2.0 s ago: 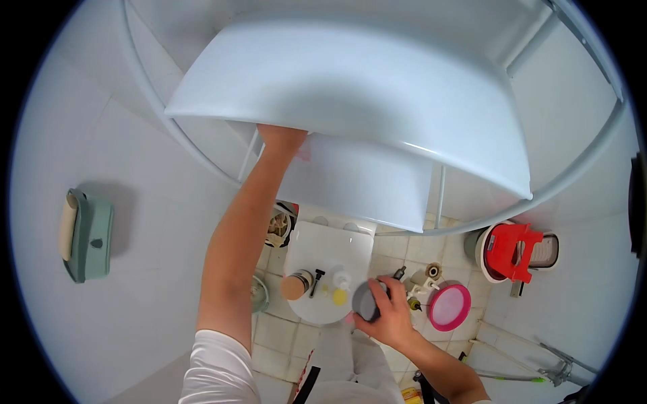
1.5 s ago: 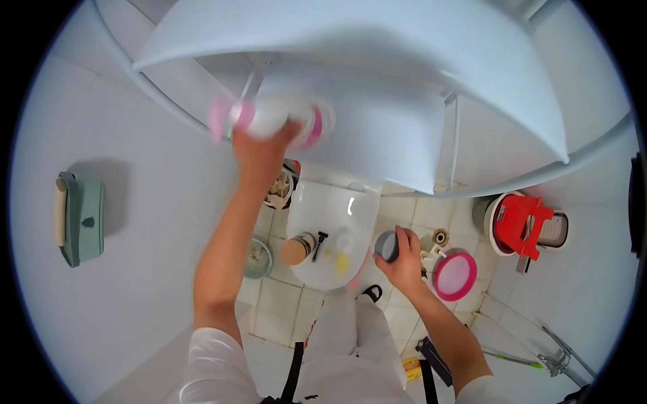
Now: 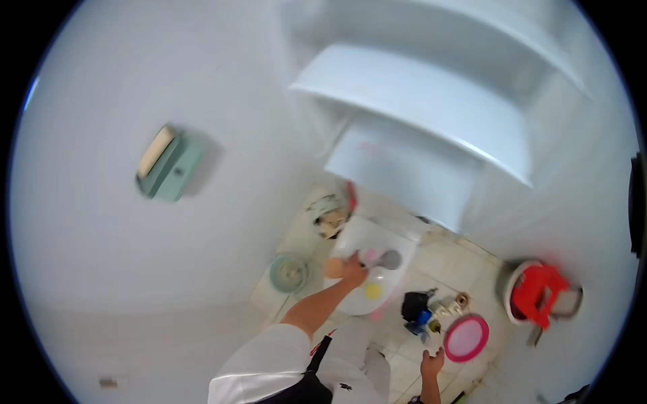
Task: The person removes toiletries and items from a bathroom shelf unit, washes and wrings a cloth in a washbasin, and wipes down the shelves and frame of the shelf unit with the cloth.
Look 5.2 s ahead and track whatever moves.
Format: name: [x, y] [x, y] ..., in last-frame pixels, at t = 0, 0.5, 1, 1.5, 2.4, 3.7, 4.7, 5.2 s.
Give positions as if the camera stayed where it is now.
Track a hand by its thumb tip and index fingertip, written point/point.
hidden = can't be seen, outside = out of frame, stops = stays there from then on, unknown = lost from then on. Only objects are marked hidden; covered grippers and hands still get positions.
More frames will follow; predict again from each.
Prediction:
left hand: [364, 267]/[356, 249] [404, 341]/[405, 329] unknown
right hand: [425, 353]/[441, 348] outside unknown

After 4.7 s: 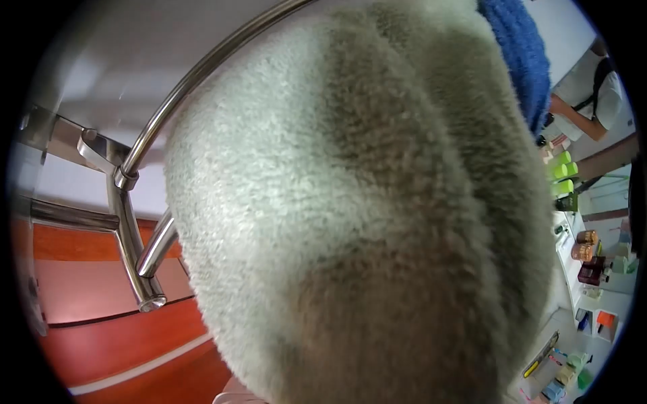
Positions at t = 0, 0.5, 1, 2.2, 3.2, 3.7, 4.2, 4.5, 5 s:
blue cloth: [521, 56] [522, 92] [539, 85] outside outside outside outside outside outside
pale green towel: [354, 212] [367, 162] [381, 196] outside hidden hidden hidden hidden hidden
left hand: [314, 346]/[332, 275] [322, 270]/[332, 231] [306, 267]/[312, 229] outside outside outside outside outside outside
right hand: [429, 264]/[430, 257] [538, 77]/[530, 62] outside/[510, 2] outside outside outside outside outside outside

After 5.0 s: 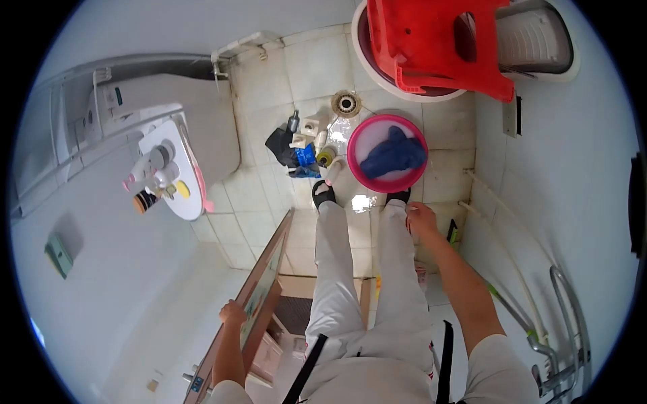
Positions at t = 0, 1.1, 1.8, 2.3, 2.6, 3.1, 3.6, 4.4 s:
blue cloth: [393, 155] [396, 143] [406, 184] hidden hidden hidden hidden hidden
frosted glass door with lotus pattern: [253, 308] [292, 351] [292, 351] [292, 351] hidden hidden hidden hidden
left hand: [242, 313]/[233, 306] [319, 324]/[319, 322] [322, 266]/[324, 234] unknown
right hand: [409, 212]/[411, 204] [380, 165]/[381, 151] [440, 187]/[428, 154] unknown

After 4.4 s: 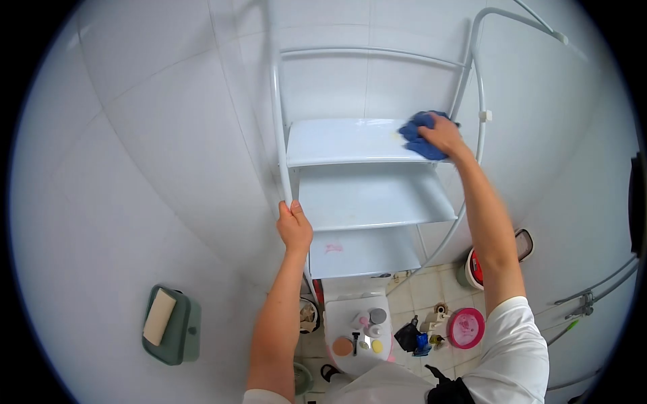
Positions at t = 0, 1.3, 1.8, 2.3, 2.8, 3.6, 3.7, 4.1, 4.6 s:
blue cloth: [425, 136] [477, 1] outside [544, 37] [469, 82] [519, 162] [496, 154] [355, 153] [429, 154]
right hand: [415, 128]/[423, 114] [480, 14]/outside outside [553, 56]/[550, 29] [479, 73]/[474, 73] [520, 167]/[518, 148] [496, 159]/[495, 134] [335, 156]/[337, 129] [423, 165]/[420, 137]

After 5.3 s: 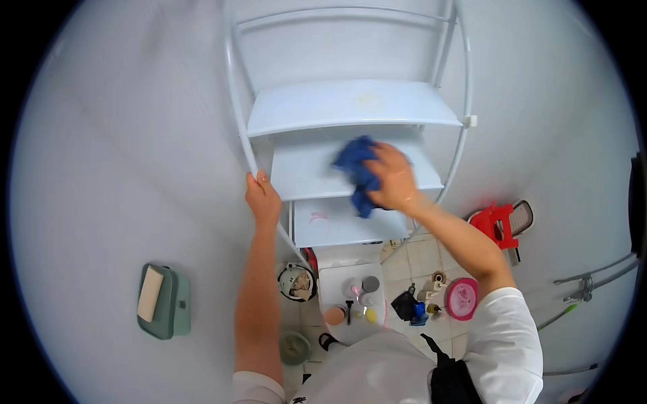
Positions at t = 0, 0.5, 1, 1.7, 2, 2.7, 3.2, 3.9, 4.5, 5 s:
blue cloth: [364, 174] [289, 174] [406, 161] [380, 177] [381, 161] [400, 165] [305, 185] [418, 232] [338, 226] [367, 220]
left hand: [261, 172]/[264, 179] [259, 171]/[267, 167] [264, 173]/[274, 173] [260, 170]/[266, 165] [260, 169]/[268, 167] [262, 169]/[268, 166] [261, 169]/[268, 170] [261, 172]/[266, 169] [271, 216]/[277, 225] [280, 215]/[283, 224]
right hand: [372, 187]/[368, 161] [284, 177]/[283, 152] [397, 148]/[403, 131] [376, 183]/[369, 161] [369, 153]/[376, 132] [397, 158]/[397, 142] [305, 207]/[304, 182] [417, 245]/[418, 223] [329, 215]/[334, 204] [367, 212]/[367, 201]

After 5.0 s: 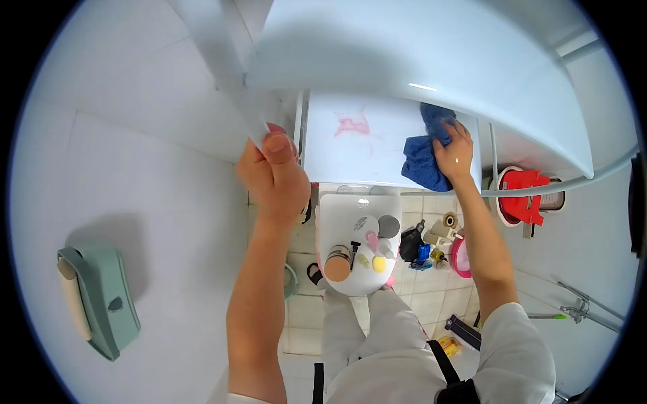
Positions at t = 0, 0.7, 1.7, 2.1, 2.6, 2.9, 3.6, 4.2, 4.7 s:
blue cloth: [427, 151] [424, 148] [376, 131] [380, 130] [383, 143] [398, 140] [397, 150] [399, 153] [413, 152]
left hand: [269, 137]/[277, 154] [259, 134]/[272, 154] [287, 132]/[294, 144] [286, 136]/[294, 146] [282, 140]/[288, 161] [282, 134]/[294, 149] [290, 141]/[291, 167] [285, 140]/[297, 153] [289, 142]/[299, 154]
right hand: [431, 139]/[435, 121] [421, 128]/[426, 110] [351, 126]/[348, 122] [342, 128]/[342, 126] [337, 127]/[339, 127] [355, 117]/[357, 117] [350, 114]/[352, 115] [358, 118]/[361, 117] [368, 135]/[374, 133]

